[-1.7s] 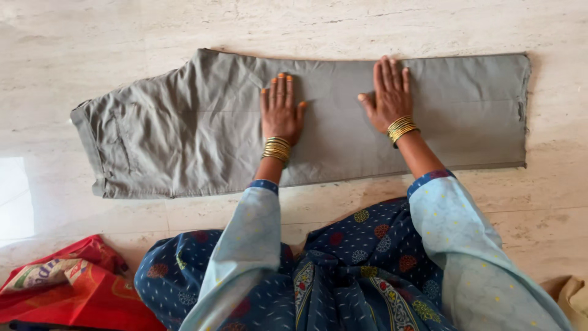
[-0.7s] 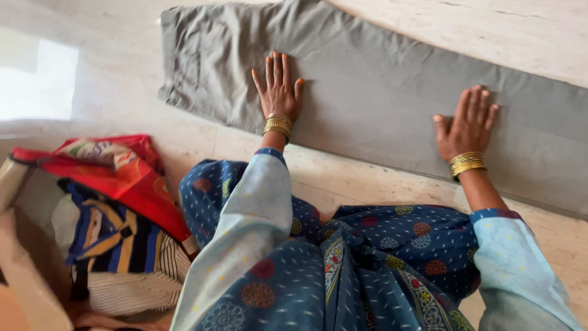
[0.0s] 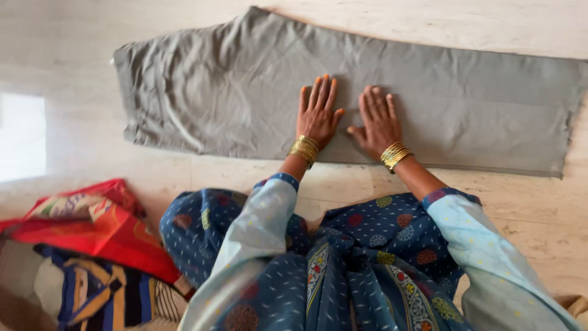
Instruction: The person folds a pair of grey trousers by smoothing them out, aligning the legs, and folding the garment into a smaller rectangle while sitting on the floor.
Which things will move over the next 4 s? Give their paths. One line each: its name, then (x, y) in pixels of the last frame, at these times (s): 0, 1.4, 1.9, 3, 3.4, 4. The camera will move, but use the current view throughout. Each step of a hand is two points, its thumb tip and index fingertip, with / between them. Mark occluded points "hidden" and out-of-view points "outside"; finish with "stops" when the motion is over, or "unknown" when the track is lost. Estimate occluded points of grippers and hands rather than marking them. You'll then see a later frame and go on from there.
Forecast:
grey trousers: (340, 99) (339, 97) (335, 94) (344, 91) (341, 89) (334, 82)
left hand: (339, 106)/(327, 76) (349, 105)/(337, 77) (349, 104)/(337, 74) stops
right hand: (349, 127)/(364, 93) (413, 110)/(436, 76) (456, 107)/(482, 86) (540, 116)/(555, 100) (538, 59)/(557, 44) (378, 87)/(390, 54)

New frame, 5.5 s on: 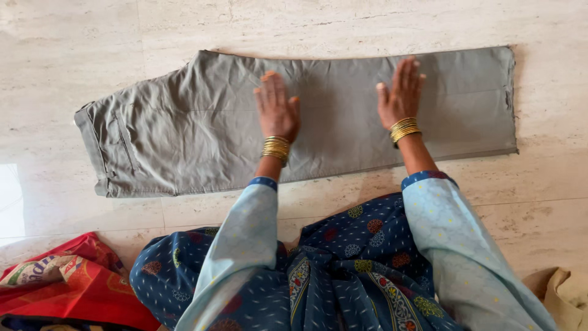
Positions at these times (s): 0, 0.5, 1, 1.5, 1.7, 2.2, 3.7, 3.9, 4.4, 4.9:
grey trousers: (299, 121) (294, 129) (289, 141) (312, 124) (308, 117) (263, 116) (300, 109) (305, 112) (311, 113) (324, 110)
left hand: (293, 97)/(275, 73) (297, 89)/(283, 62) (348, 93)/(337, 65) (271, 76)/(245, 53) (306, 113)/(290, 86) (210, 101)/(190, 79) (207, 111)/(185, 93) (209, 111)/(188, 93) (268, 99)/(249, 75) (293, 87)/(280, 64)
right hand: (380, 82)/(406, 58) (390, 76)/(413, 48) (370, 92)/(387, 61) (496, 84)/(536, 73) (347, 107)/(365, 74) (304, 120)/(318, 88) (349, 106)/(367, 77) (393, 100)/(417, 76) (439, 93)/(471, 74) (449, 70)/(474, 51)

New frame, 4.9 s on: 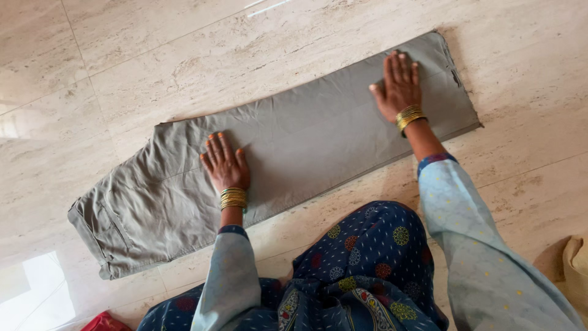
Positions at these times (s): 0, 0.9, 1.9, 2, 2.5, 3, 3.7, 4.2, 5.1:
grey trousers: (276, 156) (254, 166) (216, 173) (209, 171) (208, 157) (207, 159) (208, 155) (206, 159) (229, 121)
left hand: (239, 149)/(219, 133) (216, 180)/(190, 172) (264, 144)/(269, 139) (272, 138)/(278, 135) (295, 133)/(282, 122) (322, 142)/(298, 120) (322, 139)/(297, 118) (321, 135)/(296, 114) (319, 86)/(300, 58)
right hand: (371, 83)/(389, 56) (386, 101)/(406, 75) (336, 125)/(337, 107) (322, 141)/(328, 121) (325, 134)/(332, 118) (305, 91)/(321, 62) (318, 103)/(334, 68) (324, 124)/(337, 96) (325, 118)/(341, 88)

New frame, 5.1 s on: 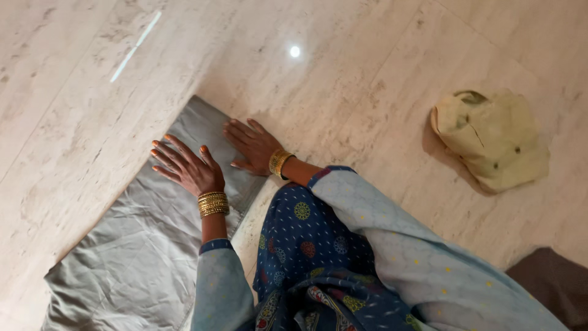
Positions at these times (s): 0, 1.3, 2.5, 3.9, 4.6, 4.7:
grey trousers: (147, 234) (169, 266) (161, 269) (157, 292) (167, 295) (169, 292)
left hand: (203, 144)/(166, 136) (244, 171)/(213, 167) (252, 175)/(222, 175) (186, 225)/(153, 231) (243, 231)/(214, 237) (239, 229)/(210, 233)
right hand: (232, 164)/(225, 130) (228, 159)/(220, 125) (243, 144)/(238, 126) (222, 201)/(216, 188) (187, 222)/(173, 193) (202, 225)/(186, 202)

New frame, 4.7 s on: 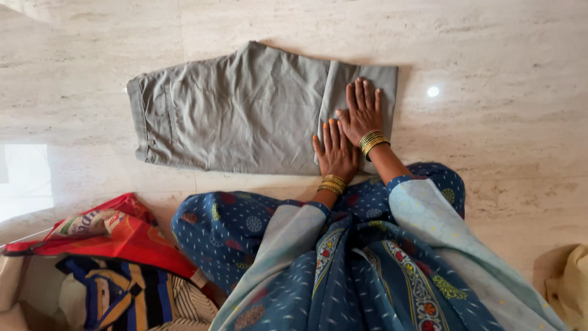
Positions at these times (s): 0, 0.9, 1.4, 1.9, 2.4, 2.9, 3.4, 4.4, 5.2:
grey trousers: (265, 112) (263, 110) (263, 108) (265, 101) (261, 100) (262, 96) (268, 96) (264, 108) (266, 103)
left hand: (356, 144)/(339, 119) (340, 137)/(331, 114) (343, 133)/(330, 111) (345, 122)/(331, 99) (344, 116)/(330, 94) (349, 87)/(344, 58) (355, 103)/(348, 75) (336, 122)/(329, 98) (338, 117)/(330, 93)
right hand: (339, 107)/(352, 81) (334, 135)/(347, 110) (335, 86)/(356, 60) (345, 77)/(371, 52) (359, 103)/(388, 88) (347, 109)/(366, 89) (348, 113)/(367, 94) (336, 92)/(355, 66) (354, 91)/(377, 67)

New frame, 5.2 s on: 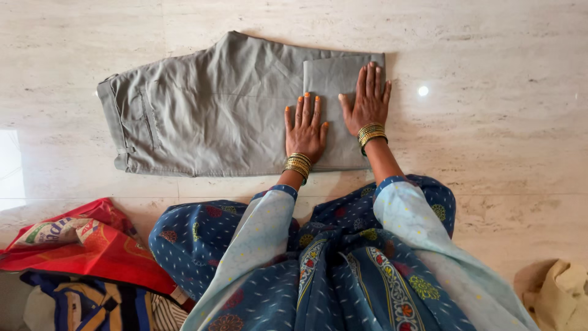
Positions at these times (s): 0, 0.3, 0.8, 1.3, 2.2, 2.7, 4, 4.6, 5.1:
grey trousers: (246, 110) (243, 113) (244, 128) (231, 121) (237, 125) (244, 124) (230, 136) (239, 135) (236, 133)
left hand: (326, 124)/(317, 99) (320, 123)/(308, 97) (331, 136)/(317, 124) (276, 135)/(272, 126) (330, 154)/(305, 128) (300, 155)/(274, 136) (282, 137)/(264, 120) (277, 132)/(260, 114) (291, 142)/(261, 122)
right hand: (342, 96)/(367, 69) (357, 115)/(381, 100) (335, 129)/(341, 117) (320, 145)/(325, 132) (298, 97)/(317, 70) (313, 141)/(325, 115) (303, 113)/(328, 82) (285, 139)/(281, 114) (312, 137)/(328, 117)

